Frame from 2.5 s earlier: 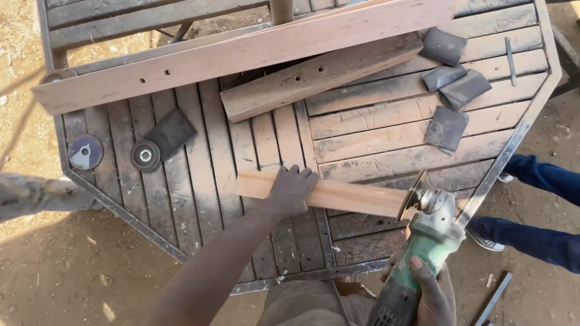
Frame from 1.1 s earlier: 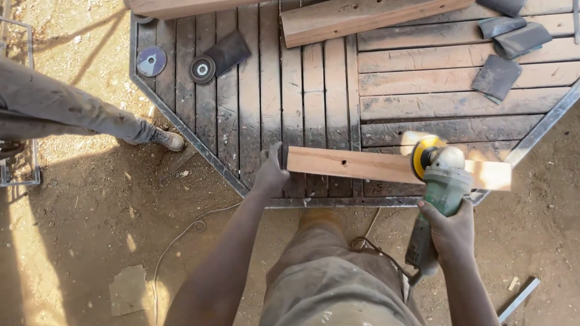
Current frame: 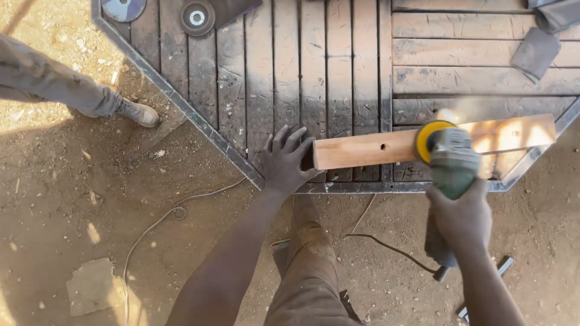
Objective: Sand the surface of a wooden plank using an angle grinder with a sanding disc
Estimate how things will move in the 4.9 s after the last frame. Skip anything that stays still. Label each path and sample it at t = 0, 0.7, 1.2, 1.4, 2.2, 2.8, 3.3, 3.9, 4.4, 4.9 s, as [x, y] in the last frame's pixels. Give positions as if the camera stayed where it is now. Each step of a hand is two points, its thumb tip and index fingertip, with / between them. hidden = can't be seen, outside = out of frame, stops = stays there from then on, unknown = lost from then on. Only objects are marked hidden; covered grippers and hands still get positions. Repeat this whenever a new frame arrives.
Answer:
green angle grinder with yellow sanding disc: [451, 181] [385, 169] [383, 175] [340, 183] [386, 183] [447, 189] [421, 189] [357, 178] [436, 162] [450, 161]
right hand: [428, 188]/[463, 190] [369, 191]/[398, 180] [365, 198]/[393, 193] [336, 213]/[358, 192] [369, 207]/[398, 196] [421, 203]/[459, 204] [402, 214]/[431, 208] [354, 208]/[377, 180] [409, 182]/[448, 175] [430, 176]/[460, 175]

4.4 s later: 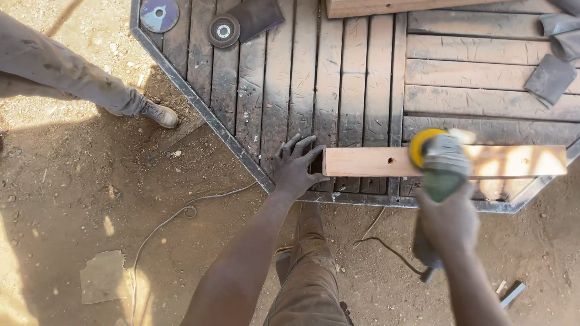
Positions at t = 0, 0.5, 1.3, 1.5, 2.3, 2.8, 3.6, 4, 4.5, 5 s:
green angle grinder with yellow sanding disc: [442, 178] [456, 178] [470, 201] [496, 211] [468, 203] [393, 193] [549, 208] [459, 171] outside outside
short pale wooden plank with two holes: [444, 161] [446, 162] [448, 163] [448, 163] [446, 163] [442, 161] [446, 164] [444, 156] [424, 158] [423, 156]
left hand: [329, 182]/[324, 148] [326, 183]/[323, 148] [324, 182]/[324, 149] [326, 182]/[324, 149] [322, 181]/[322, 150] [324, 180]/[323, 148] [324, 182]/[328, 149] [373, 186]/[365, 137] [346, 170]/[352, 145] [347, 168]/[354, 144]
right hand: [415, 197]/[454, 192] [435, 192]/[466, 193] [447, 216]/[482, 217] [473, 219]/[513, 224] [444, 219]/[484, 217] [376, 211]/[410, 197] [523, 217]/[565, 223] [456, 200]/[478, 177] [563, 205]/outside [562, 200]/outside

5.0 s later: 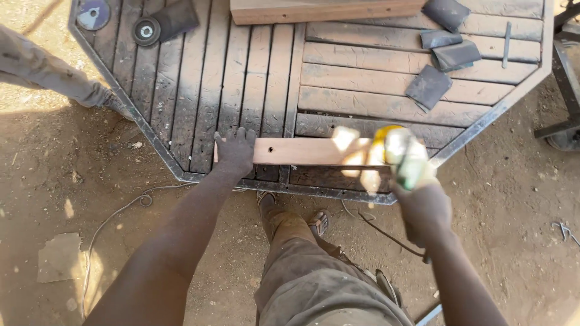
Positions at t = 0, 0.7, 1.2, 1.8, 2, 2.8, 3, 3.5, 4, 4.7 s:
green angle grinder with yellow sanding disc: [407, 166] [384, 170] [377, 176] [421, 193] [361, 173] [459, 212] [439, 190] [359, 132] [437, 149] [427, 147]
short pale wooden plank with two holes: [313, 151] [318, 154] [320, 154] [319, 154] [314, 153] [315, 148] [295, 123] [295, 120] [299, 120] [300, 121]
left hand: [244, 158]/[250, 137] [245, 159]/[249, 140] [249, 155]/[253, 142] [267, 170]/[258, 141] [275, 172]/[271, 142] [293, 161]/[301, 133] [283, 143]/[281, 106] [277, 96]/[274, 106] stops
right hand: [385, 187]/[413, 196] [374, 198]/[392, 181] [363, 204]/[389, 190] [398, 206]/[429, 208] [347, 201]/[371, 194] [439, 209]/[463, 216] [419, 187]/[444, 190] [344, 153]/[365, 150] [414, 160]/[450, 159] [409, 161]/[443, 155]

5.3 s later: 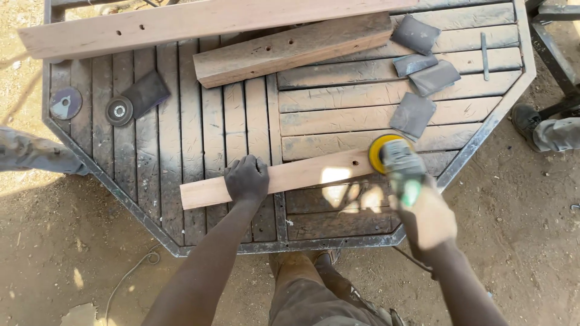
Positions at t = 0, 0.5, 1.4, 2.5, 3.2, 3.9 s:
green angle grinder with yellow sanding disc: [404, 175] [343, 191] [368, 179] [368, 171] [315, 187] [258, 198]
short pale wooden plank with two holes: [286, 176] [286, 178] [285, 176] [287, 177] [296, 176] [298, 172]
left hand: [259, 158]/[257, 168] [259, 162]/[257, 167] [257, 160]/[256, 168] [205, 210]/[198, 181] [201, 208]/[198, 183] [198, 205]/[197, 179]
right hand: [393, 204]/[414, 184] [344, 216]/[362, 187] [363, 201]/[390, 204] [352, 195]/[378, 188] [309, 209]/[334, 200] [265, 230]/[276, 197]

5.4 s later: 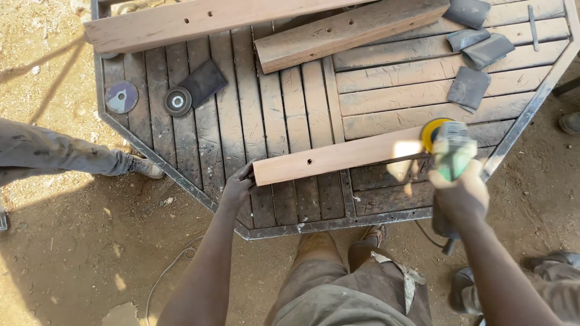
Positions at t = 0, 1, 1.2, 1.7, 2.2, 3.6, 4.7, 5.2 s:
green angle grinder with yellow sanding disc: [450, 161] [357, 180] [365, 172] [376, 163] [376, 170] [345, 166] [533, 116] [578, 108]
short pale wooden plank with two holes: [352, 154] [404, 138] [404, 136] [405, 134] [405, 136] [403, 136] [452, 121] [455, 117]
left hand: [253, 183]/[254, 160] [271, 157]/[298, 161] [260, 157]/[295, 158] [262, 158]/[296, 159] [263, 158]/[297, 159] [262, 158]/[297, 159] [398, 162]/[385, 124] [382, 147]/[375, 132]
right hand: [430, 175]/[464, 174] [354, 210]/[374, 185] [359, 199]/[382, 176] [363, 188]/[388, 173] [364, 197]/[391, 177] [341, 195]/[363, 169] [523, 139]/[544, 120] [558, 128]/outside

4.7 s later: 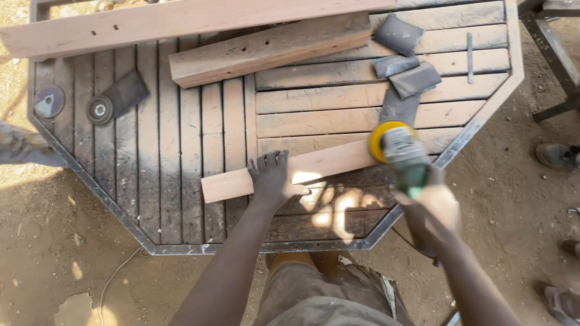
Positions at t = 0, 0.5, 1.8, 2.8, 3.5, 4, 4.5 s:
green angle grinder with yellow sanding disc: [407, 165] [469, 158] [335, 187] [240, 188] [212, 198] [388, 175] [502, 193]
short pale wooden plank with two holes: [308, 167] [318, 161] [313, 172] [286, 173] [268, 185] [289, 184] [311, 183]
left hand: [300, 192]/[285, 153] [292, 174]/[285, 158] [243, 197]/[229, 164] [210, 197]/[218, 178] [165, 192]/[199, 186] [232, 175]/[210, 163] [315, 182]/[315, 154]
right hand: [389, 190]/[422, 169] [446, 177]/[485, 164] [354, 227]/[364, 201] [237, 221]/[259, 187] [214, 229]/[231, 195] [376, 189]/[404, 179] [482, 205]/[507, 199]

